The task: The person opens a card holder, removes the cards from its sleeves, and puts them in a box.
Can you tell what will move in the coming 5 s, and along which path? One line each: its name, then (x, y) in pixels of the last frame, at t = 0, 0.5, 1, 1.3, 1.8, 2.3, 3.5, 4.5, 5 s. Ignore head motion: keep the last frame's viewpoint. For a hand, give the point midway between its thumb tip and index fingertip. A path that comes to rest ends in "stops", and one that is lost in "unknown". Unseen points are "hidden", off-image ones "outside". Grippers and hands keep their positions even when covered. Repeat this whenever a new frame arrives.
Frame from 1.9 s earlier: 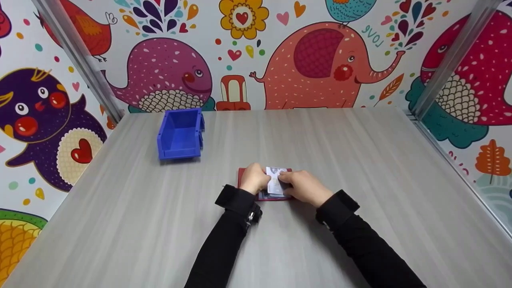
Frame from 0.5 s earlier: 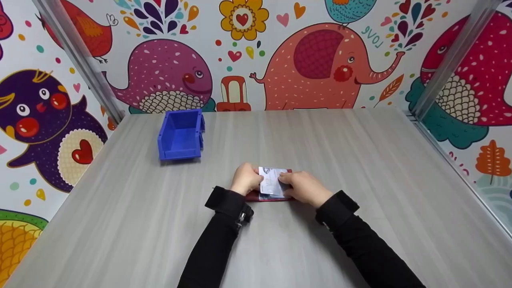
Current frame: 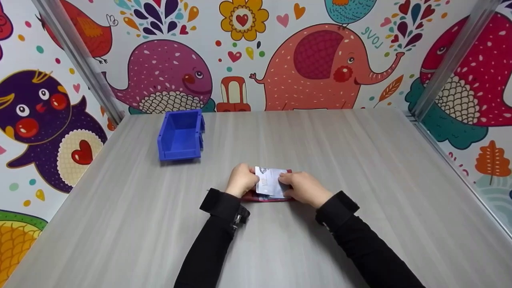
white printed card: (265, 181) (259, 180) (256, 179) (253, 177) (233, 173) (213, 168) (184, 151) (178, 135) (177, 134)
left hand: (254, 182) (248, 181) (246, 180) (242, 177) (223, 175) (203, 170) (172, 155) (166, 141) (166, 140)

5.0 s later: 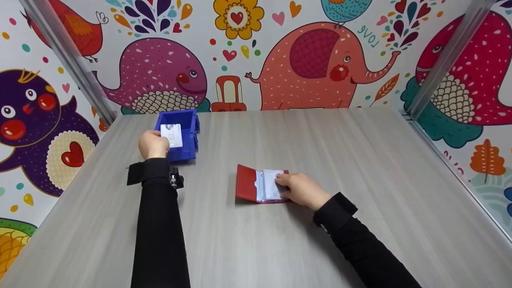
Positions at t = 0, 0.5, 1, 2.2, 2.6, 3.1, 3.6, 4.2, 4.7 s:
white printed card: (171, 135) (174, 135) (181, 144) stops
left hand: (159, 141) (161, 141) (163, 142) (168, 142) (176, 143) (199, 149) (222, 158) (242, 175) (246, 188)

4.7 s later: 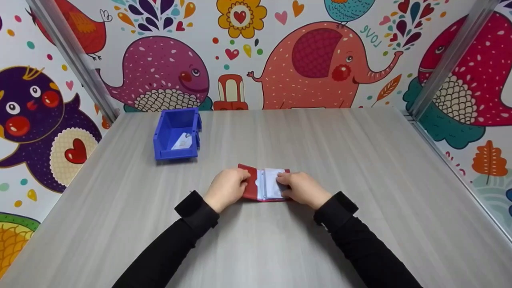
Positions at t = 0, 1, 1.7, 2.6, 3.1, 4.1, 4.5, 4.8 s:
left hand: (247, 186) (244, 196) (246, 195) (245, 196) (244, 196) (244, 196) (245, 197) (250, 199)

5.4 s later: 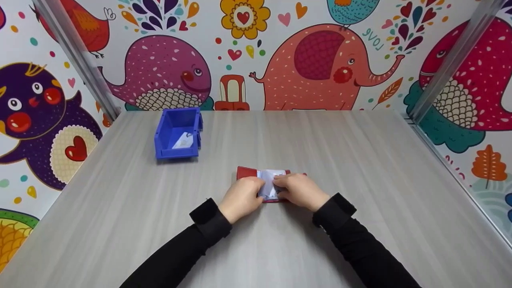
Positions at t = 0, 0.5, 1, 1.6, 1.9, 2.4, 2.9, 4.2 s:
left hand: (260, 199) (259, 198) (258, 197) (257, 197) (263, 189) (257, 185) (249, 180) (241, 192)
right hand: (276, 194) (276, 194) (275, 193) (280, 185) (281, 180) (281, 182) (281, 186) (283, 195)

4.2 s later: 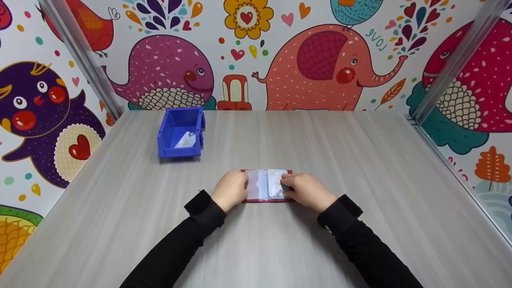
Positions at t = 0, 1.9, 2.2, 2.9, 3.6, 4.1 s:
left hand: (243, 192) (265, 185) stops

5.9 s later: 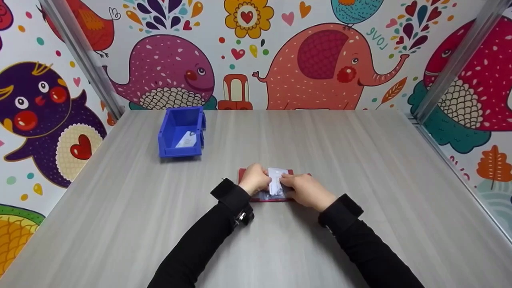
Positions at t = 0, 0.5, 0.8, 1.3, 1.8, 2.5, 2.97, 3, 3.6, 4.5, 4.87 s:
white printed card: (277, 181) (275, 181) (272, 181) (267, 181) (263, 181) (259, 180) (259, 176) (259, 176) (259, 171) (236, 162) (214, 157)
left hand: (266, 185) (265, 184) (261, 184) (258, 184) (253, 182) (251, 182) (249, 178) (249, 178) (249, 173) (227, 164) (206, 158)

